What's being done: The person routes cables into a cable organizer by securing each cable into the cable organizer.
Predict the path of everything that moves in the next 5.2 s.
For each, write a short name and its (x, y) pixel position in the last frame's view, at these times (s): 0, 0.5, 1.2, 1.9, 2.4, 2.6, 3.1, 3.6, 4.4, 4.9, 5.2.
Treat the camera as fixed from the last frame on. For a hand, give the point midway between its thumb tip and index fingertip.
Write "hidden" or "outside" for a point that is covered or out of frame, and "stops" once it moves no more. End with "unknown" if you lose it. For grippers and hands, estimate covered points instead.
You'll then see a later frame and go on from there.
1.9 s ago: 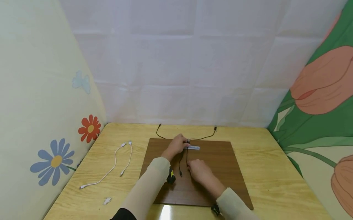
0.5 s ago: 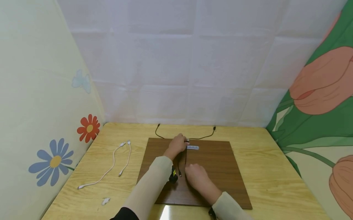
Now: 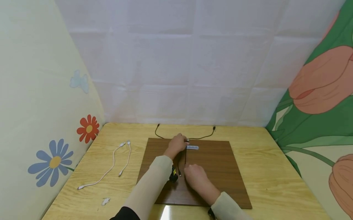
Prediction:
left hand: (190, 144) (189, 144) (189, 145) (190, 144) (185, 141) (182, 143) (174, 152) (170, 155) (154, 154) (140, 154) (135, 156)
right hand: (191, 173) (189, 171) (189, 171) (190, 172) (189, 172) (188, 173) (197, 170) (209, 169) (219, 169) stops

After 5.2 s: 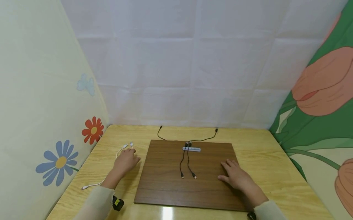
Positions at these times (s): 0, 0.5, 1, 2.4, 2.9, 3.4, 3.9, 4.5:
short white cable: (132, 145) (132, 145) (132, 156) (134, 156) (135, 156) (135, 154) (135, 152) (139, 146)
left hand: (137, 157) (133, 161) (131, 166) (132, 166) (132, 163) (133, 159) (134, 153) (139, 149)

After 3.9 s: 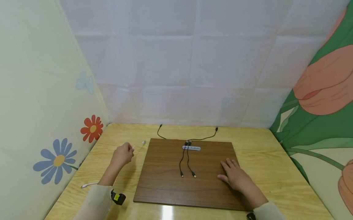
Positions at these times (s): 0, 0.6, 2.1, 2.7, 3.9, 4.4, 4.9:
short white cable: (134, 150) (138, 144) (156, 146) (165, 146) (183, 150) (193, 154) (196, 156)
left hand: (133, 152) (138, 148) (158, 148) (167, 150) (186, 153) (193, 163) (197, 169)

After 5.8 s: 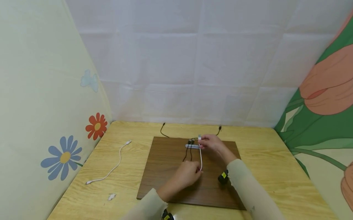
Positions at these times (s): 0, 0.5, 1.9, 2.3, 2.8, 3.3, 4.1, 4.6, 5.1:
left hand: (203, 174) (205, 172) (194, 169) (195, 170) (197, 170) stops

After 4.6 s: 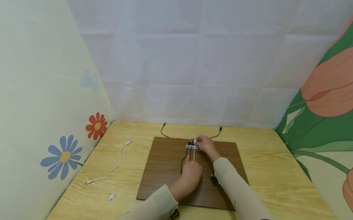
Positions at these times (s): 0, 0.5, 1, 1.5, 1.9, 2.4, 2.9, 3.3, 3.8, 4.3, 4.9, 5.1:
left hand: (199, 172) (200, 173) (199, 174) (198, 174) (198, 174) (198, 173) (196, 173) (196, 173) (194, 170) (170, 161) (139, 160) (129, 161)
right hand: (197, 144) (197, 145) (198, 145) (199, 146) (200, 147) (199, 147) (199, 146) (199, 146) (199, 143) (200, 143) (208, 151) (210, 156)

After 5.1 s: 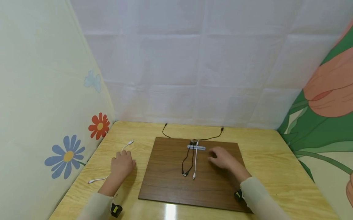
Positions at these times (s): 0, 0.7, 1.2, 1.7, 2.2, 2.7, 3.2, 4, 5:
long white cable: (121, 153) (121, 153) (121, 165) (120, 165) (120, 160) (117, 156) (121, 147) (133, 144) (152, 144)
left hand: (130, 161) (117, 166) (117, 165) (118, 166) (118, 164) (119, 157) (122, 150) (134, 145) (155, 144)
right hand: (211, 156) (216, 168) (218, 170) unknown

